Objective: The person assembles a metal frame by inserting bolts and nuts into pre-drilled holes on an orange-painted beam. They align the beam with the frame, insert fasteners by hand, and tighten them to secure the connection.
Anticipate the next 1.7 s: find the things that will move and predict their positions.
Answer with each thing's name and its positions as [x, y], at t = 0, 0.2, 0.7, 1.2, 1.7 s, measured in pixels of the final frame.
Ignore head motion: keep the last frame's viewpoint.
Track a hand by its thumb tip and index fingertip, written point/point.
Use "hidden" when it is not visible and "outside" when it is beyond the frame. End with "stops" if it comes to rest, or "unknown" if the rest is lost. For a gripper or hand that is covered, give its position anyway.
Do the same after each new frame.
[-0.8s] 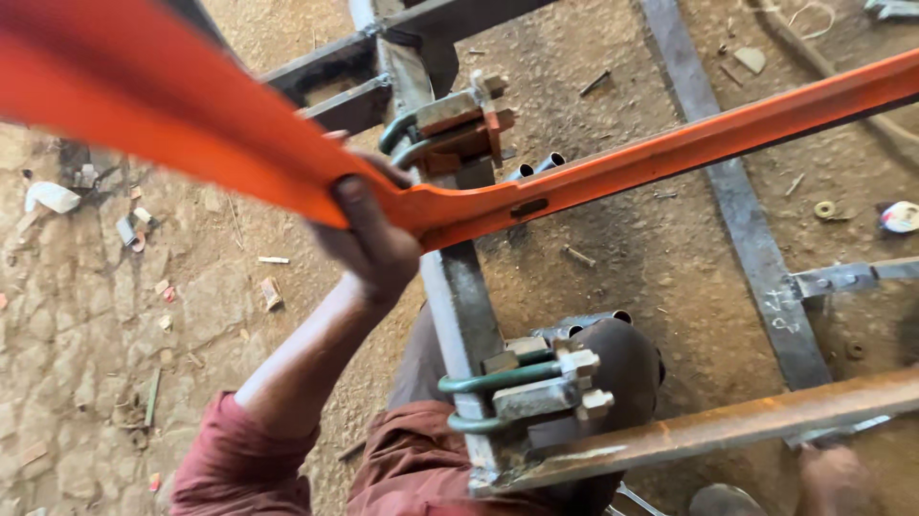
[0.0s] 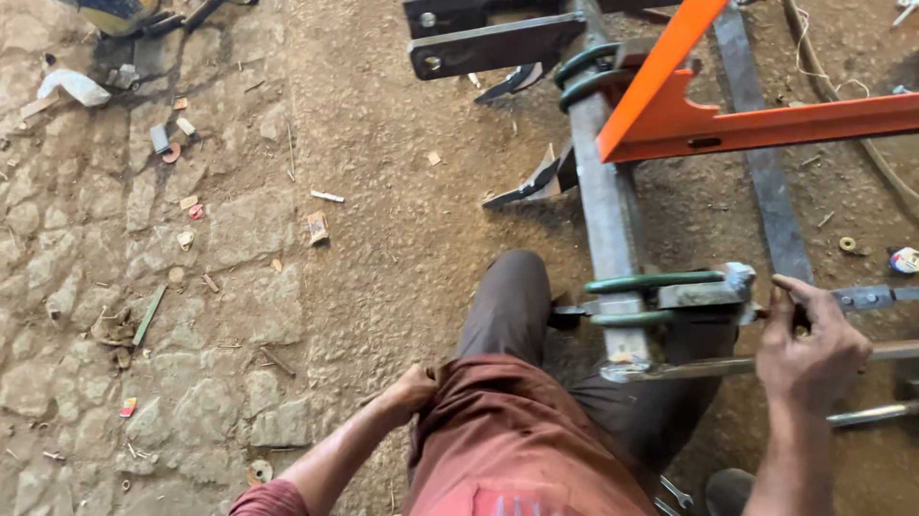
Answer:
left hand: [444, 389]/[450, 392] [461, 408]/[477, 398] [473, 430]/[492, 418] [465, 423]/[463, 418] [420, 421]/[414, 407]
right hand: [784, 287]/[783, 279] [795, 276]/[796, 273] [827, 287]/[826, 276] [821, 285]/[823, 276] [810, 273]/[811, 266]

